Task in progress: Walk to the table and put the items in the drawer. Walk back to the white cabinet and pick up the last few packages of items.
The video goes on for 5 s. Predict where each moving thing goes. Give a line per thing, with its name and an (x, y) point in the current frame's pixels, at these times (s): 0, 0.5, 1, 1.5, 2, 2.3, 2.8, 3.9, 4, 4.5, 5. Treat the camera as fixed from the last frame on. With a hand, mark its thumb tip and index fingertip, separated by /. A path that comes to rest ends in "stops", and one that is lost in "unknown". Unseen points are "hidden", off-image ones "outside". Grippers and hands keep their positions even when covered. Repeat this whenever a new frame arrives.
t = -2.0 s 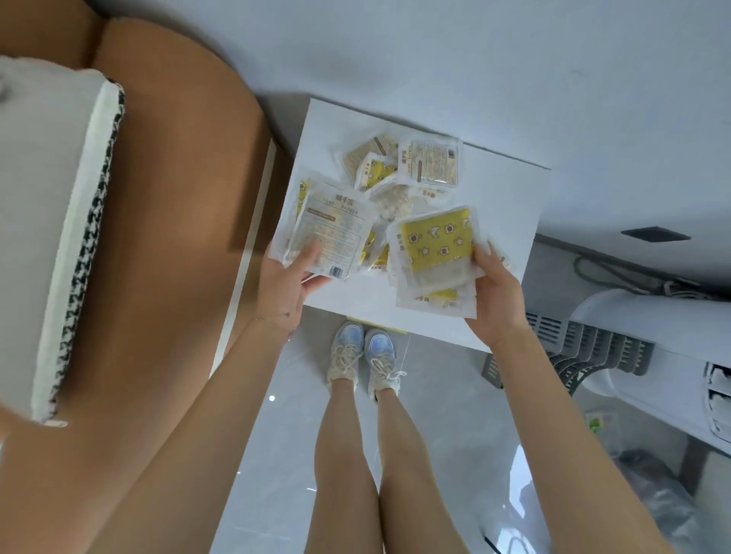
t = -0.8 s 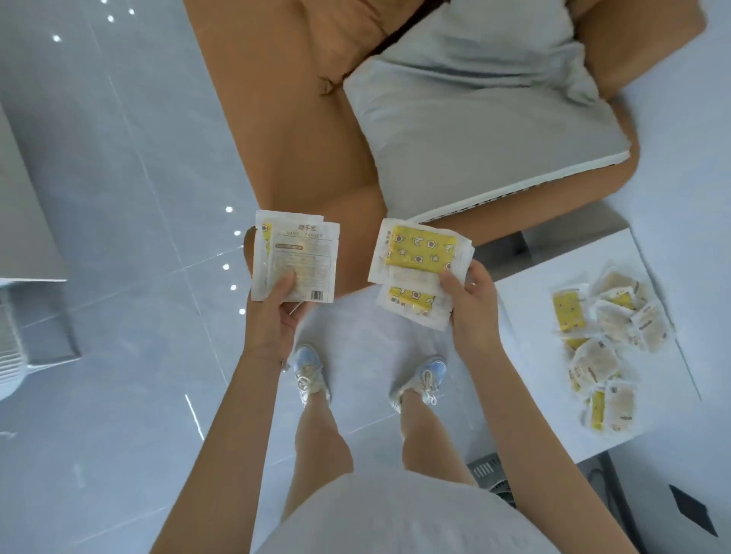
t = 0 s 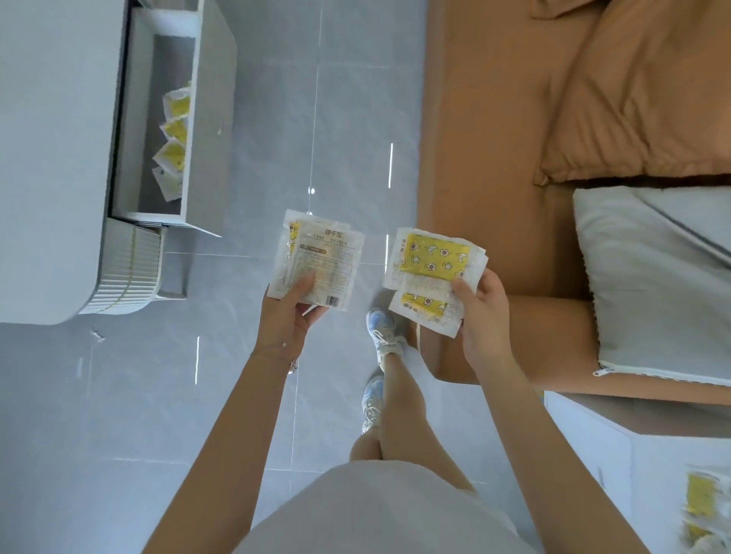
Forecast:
bunch of white and yellow snack packets: (316, 259) (239, 173) (148, 120) (82, 93) (122, 108) (154, 153) (176, 182) (106, 143) (106, 143) hidden hidden
bunch of white and yellow snack packets: (434, 278) (343, 148) (230, 44) outside outside (140, 63) (172, 119) (13, 50) (13, 50) hidden hidden
left hand: (313, 279)/(310, 262) (237, 185)/(230, 177) (142, 124)/(136, 122) (71, 89)/(71, 92) (107, 97)/(115, 116) (143, 147)/(149, 158) (165, 183)/(167, 192) (73, 119)/(49, 160) (77, 145)/(54, 188) (161, 365)/(160, 424) (271, 516)/outside
right hand: (453, 282)/(454, 266) (361, 154)/(365, 137) (250, 48)/(250, 30) outside outside (156, 61)/(145, 57) (183, 114)/(178, 113) (36, 65)/outside (33, 89)/outside (117, 325)/(73, 350) (203, 522)/outside

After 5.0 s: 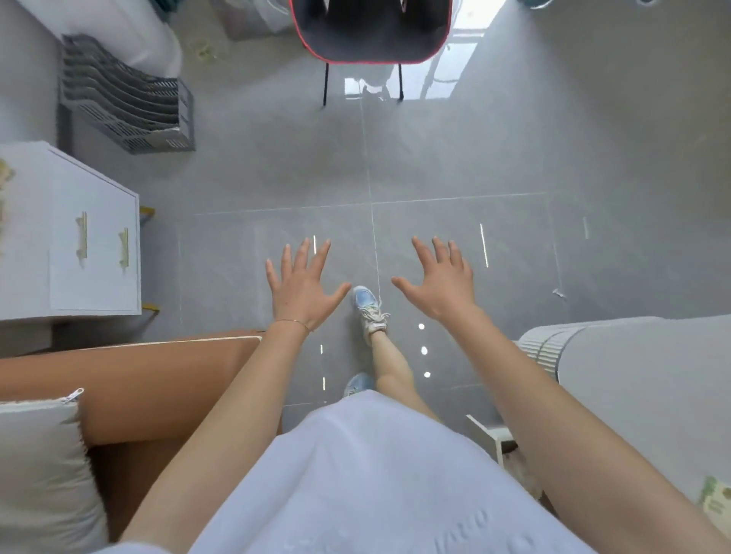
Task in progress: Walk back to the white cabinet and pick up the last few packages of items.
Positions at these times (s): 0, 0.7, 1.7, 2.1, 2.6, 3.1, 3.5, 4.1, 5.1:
left hand: (347, 279)/(326, 238) (196, 203)/(149, 185) outside outside outside outside outside outside outside
right hand: (397, 274)/(418, 235) (235, 171)/(227, 126) outside outside outside outside outside outside outside

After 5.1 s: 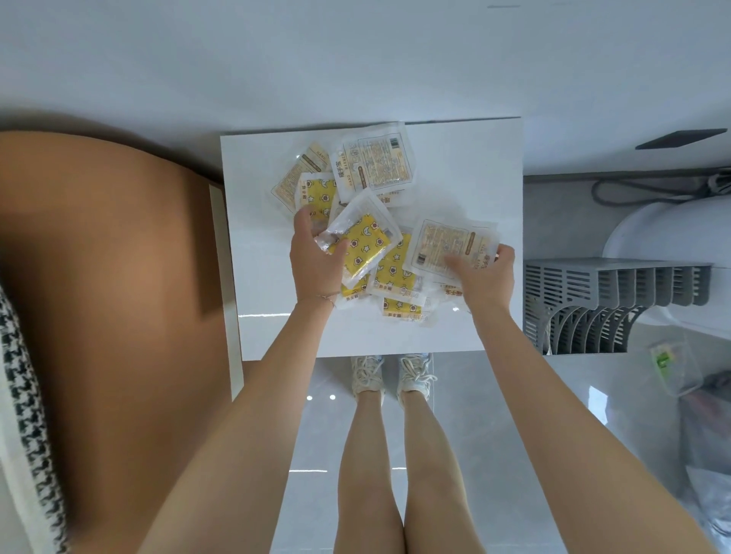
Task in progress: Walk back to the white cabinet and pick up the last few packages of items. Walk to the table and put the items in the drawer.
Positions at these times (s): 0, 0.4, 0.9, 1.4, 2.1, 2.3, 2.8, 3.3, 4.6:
bunch of white and yellow snack packets: (360, 240) (349, 259) (297, 343) outside outside outside outside outside outside
bunch of white printed snack packets: (451, 254) (450, 272) (428, 322) outside outside outside outside outside outside
left hand: (349, 235)/(323, 211) (336, 267)/(325, 269) (274, 377)/(252, 351) outside outside outside outside outside outside
right hand: (449, 252)/(482, 246) (446, 278)/(468, 260) (427, 331)/(435, 297) outside outside outside outside outside outside

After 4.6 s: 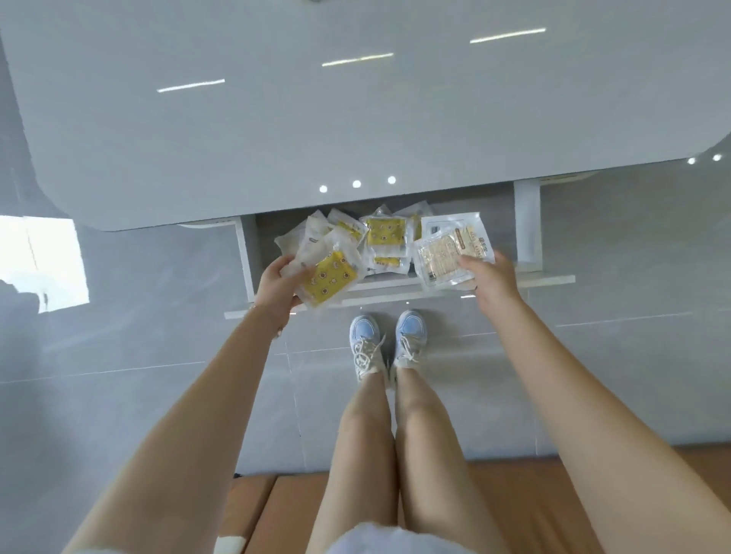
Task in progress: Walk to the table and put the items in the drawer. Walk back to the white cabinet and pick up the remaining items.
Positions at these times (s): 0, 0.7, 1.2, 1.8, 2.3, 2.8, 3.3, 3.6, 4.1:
bunch of white and yellow snack packets: (326, 270) (336, 247) (321, 245) (321, 245) hidden hidden hidden hidden hidden
bunch of white printed snack packets: (452, 251) (401, 239) (380, 263) hidden hidden hidden hidden hidden hidden
left hand: (314, 269)/(309, 259) (322, 246)/(309, 230) (315, 320)/(275, 268) (47, 501)/outside outside outside outside outside outside
right hand: (453, 261)/(461, 249) (409, 248)/(426, 232) (373, 291)/(395, 233) (89, 422)/(68, 317) outside outside outside outside outside

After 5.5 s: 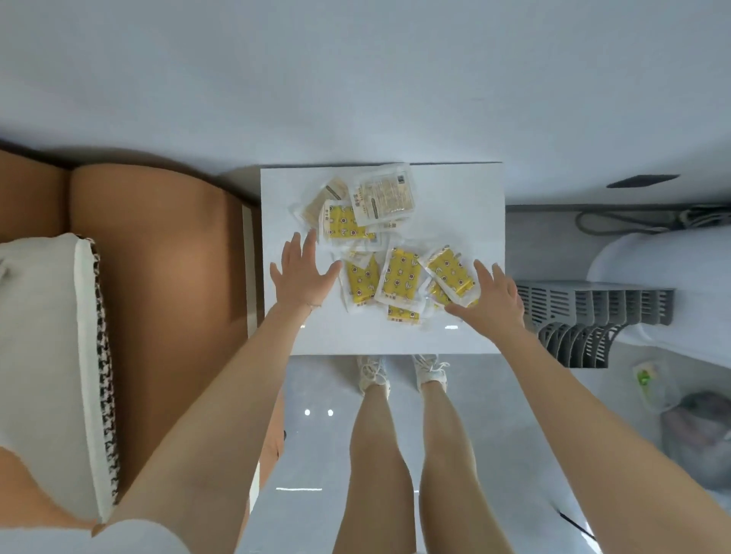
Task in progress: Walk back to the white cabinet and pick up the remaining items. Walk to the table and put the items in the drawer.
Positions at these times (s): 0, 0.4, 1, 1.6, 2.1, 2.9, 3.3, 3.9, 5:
bunch of yellow patterned snack packets: (342, 220) (347, 221) (342, 242) (311, 277) (324, 313) outside outside outside outside
bunch of yellow patterned snack packets: (449, 275) (447, 275) (458, 271) (450, 286) (450, 307) (272, 535) outside outside outside
left hand: (339, 259)/(312, 229) (342, 223)/(303, 203) (327, 250)/(313, 249) (298, 292)/(286, 289) (308, 331)/(291, 334) outside outside outside outside
right hand: (446, 303)/(481, 260) (438, 294)/(463, 266) (438, 290)/(475, 267) (455, 293)/(462, 276) (449, 318)/(462, 298) outside/(265, 539) outside outside outside

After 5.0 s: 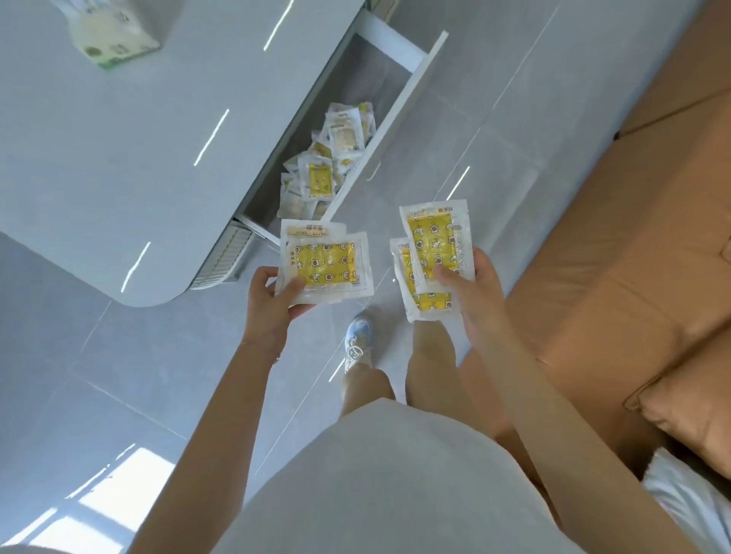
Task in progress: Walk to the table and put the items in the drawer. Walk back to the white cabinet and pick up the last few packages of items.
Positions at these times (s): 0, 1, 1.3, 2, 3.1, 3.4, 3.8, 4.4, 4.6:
bunch of yellow patterned snack packets: (323, 262) (295, 175) (298, 187) (295, 189) (284, 236) hidden hidden hidden hidden
bunch of yellow patterned snack packets: (434, 258) (348, 125) (335, 132) (318, 138) hidden hidden hidden hidden hidden
left hand: (302, 277)/(287, 276) (291, 191)/(286, 190) (293, 200)/(286, 200) (285, 194)/(270, 196) (291, 292)/(233, 313) (272, 450)/(222, 484) outside outside outside
right hand: (432, 270)/(442, 250) (354, 130)/(352, 123) (338, 138)/(336, 132) (324, 138)/(321, 118) (292, 251)/(228, 225) (255, 398)/(190, 379) outside outside outside

